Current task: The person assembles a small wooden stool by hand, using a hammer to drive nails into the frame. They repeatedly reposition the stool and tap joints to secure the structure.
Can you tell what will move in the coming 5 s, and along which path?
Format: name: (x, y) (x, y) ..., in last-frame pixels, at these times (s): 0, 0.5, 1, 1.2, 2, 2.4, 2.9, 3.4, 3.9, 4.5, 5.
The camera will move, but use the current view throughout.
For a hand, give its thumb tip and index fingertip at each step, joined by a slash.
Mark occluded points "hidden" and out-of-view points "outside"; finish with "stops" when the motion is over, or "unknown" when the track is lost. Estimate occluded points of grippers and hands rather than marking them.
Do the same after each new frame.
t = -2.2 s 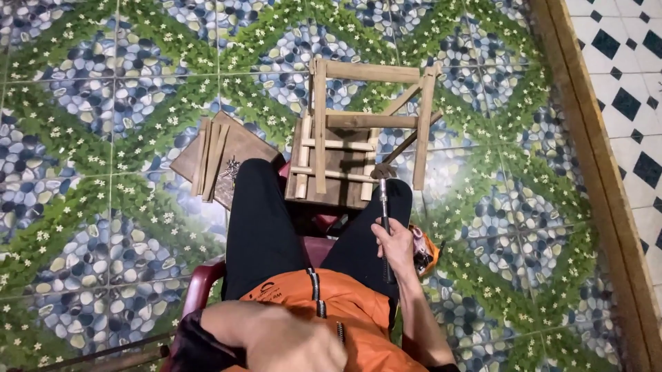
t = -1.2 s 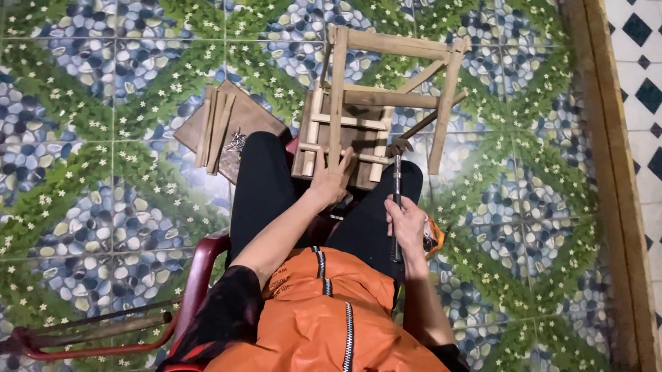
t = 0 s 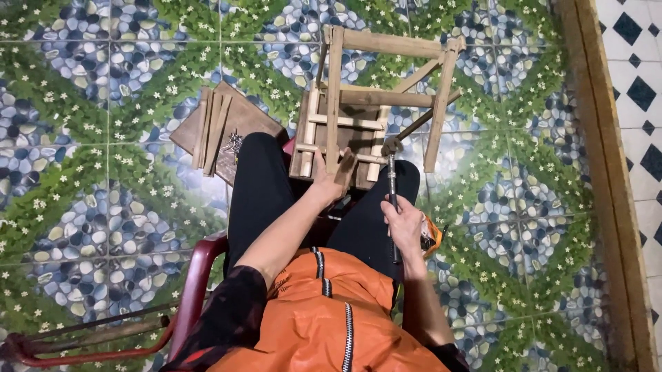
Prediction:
left hand: (316, 152)/(345, 151) (314, 152)/(346, 149) (315, 150)/(346, 148) (321, 153)/(343, 149) (317, 157)/(345, 152) (316, 153)/(347, 150) (341, 172)/(352, 157) (333, 168)/(341, 165) (319, 153)/(335, 148) (321, 165)/(331, 152) (334, 179)/(348, 156)

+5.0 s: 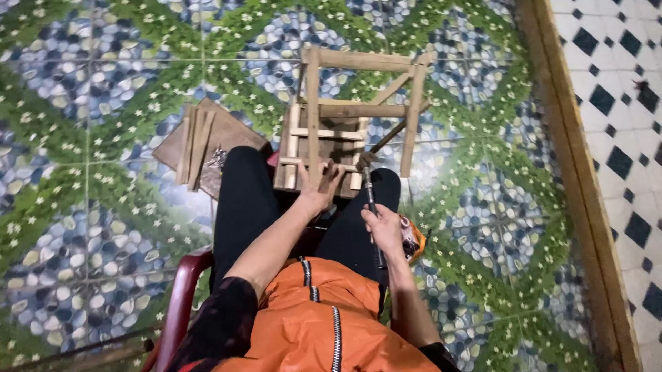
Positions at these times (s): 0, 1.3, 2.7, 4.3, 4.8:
left hand: (319, 190)/(331, 167) (330, 179)/(337, 170) (306, 167)/(320, 162) (330, 178)/(329, 173) (301, 165)/(321, 176)

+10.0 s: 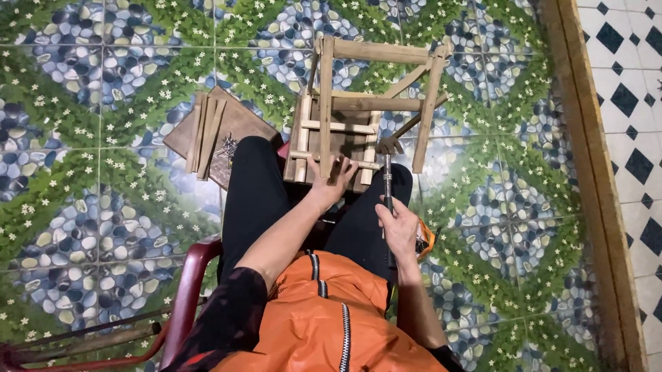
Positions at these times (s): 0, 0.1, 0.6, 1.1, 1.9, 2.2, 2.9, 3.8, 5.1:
claw hammer: (388, 197) (385, 197) (375, 210) (399, 209) (398, 201) (398, 211) (453, 183) (437, 182) (459, 122)
wooden stool frame: (367, 105) (367, 105) (367, 105) (367, 105) (367, 105) (367, 105) (367, 111) (371, 98) (385, 115)
pale round wooden dowel: (334, 160) (334, 160) (332, 161) (316, 186) (208, 138) (220, 143) (220, 158) stops
left hand: (307, 157)/(331, 173) (308, 157)/(331, 172) (312, 158)/(327, 162) (326, 189)/(329, 189) (209, 146)/(209, 143) (223, 142)/(218, 137) (381, 180)/(367, 160) (368, 175)/(362, 167) (367, 199)/(384, 169)
right hand: (379, 206)/(380, 199) (376, 207)/(377, 201) (368, 217)/(370, 210) (387, 220)/(389, 211) (387, 215)/(387, 207) (385, 224)/(388, 217) (439, 184)/(446, 178) (422, 186)/(429, 177) (429, 143)/(444, 126)

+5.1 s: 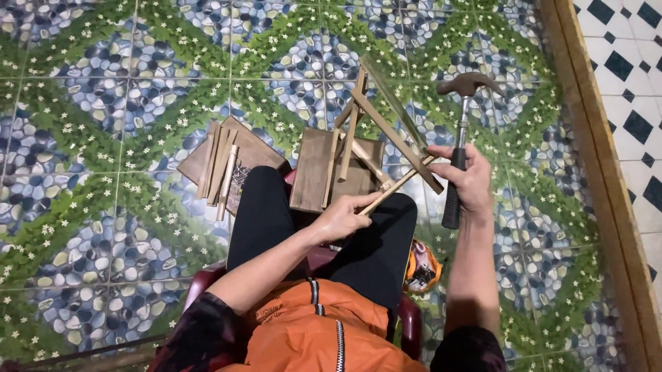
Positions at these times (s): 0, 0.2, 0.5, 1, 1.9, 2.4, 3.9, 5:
claw hammer: (459, 148) (453, 148) (450, 150) (448, 145) (432, 147) (433, 148) (440, 160) (440, 169)
wooden stool frame: (381, 143) (377, 145) (373, 149) (352, 152) (349, 150) (345, 147) stops
left hand: (368, 222)/(384, 192) (370, 216)/(367, 207) (352, 179)/(333, 147) (291, 165)/(300, 141) (343, 168)/(358, 158) (373, 159)/(373, 152) (367, 164)/(371, 157) (371, 155)/(372, 147)
right hand: (430, 167)/(444, 151) (423, 168)/(436, 153) (420, 169)/(435, 156) (418, 165)/(432, 150) (409, 164)/(422, 152) (410, 163)/(422, 151) (419, 175)/(430, 163) (407, 188)/(426, 178)

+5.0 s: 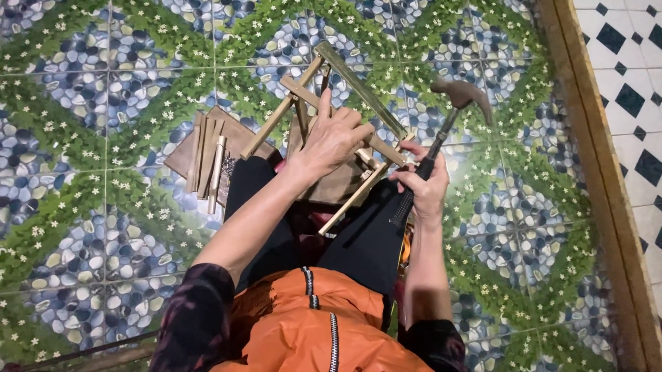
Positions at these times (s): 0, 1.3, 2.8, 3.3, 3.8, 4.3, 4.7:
claw hammer: (432, 151) (428, 142) (427, 140) (425, 141) (434, 153) (441, 222) (427, 233)
left hand: (362, 141)/(363, 132) (362, 130)/(361, 131) (356, 147)/(359, 140) (360, 148)/(362, 142) (361, 145)/(358, 141) (363, 140)/(359, 141) (366, 149)/(363, 153)
right hand: (399, 172)/(418, 161) (413, 166)/(415, 150) (415, 164)/(417, 150) (415, 165)/(415, 151) (415, 175)/(420, 158) (418, 240)/(427, 217) (407, 258)/(413, 234)

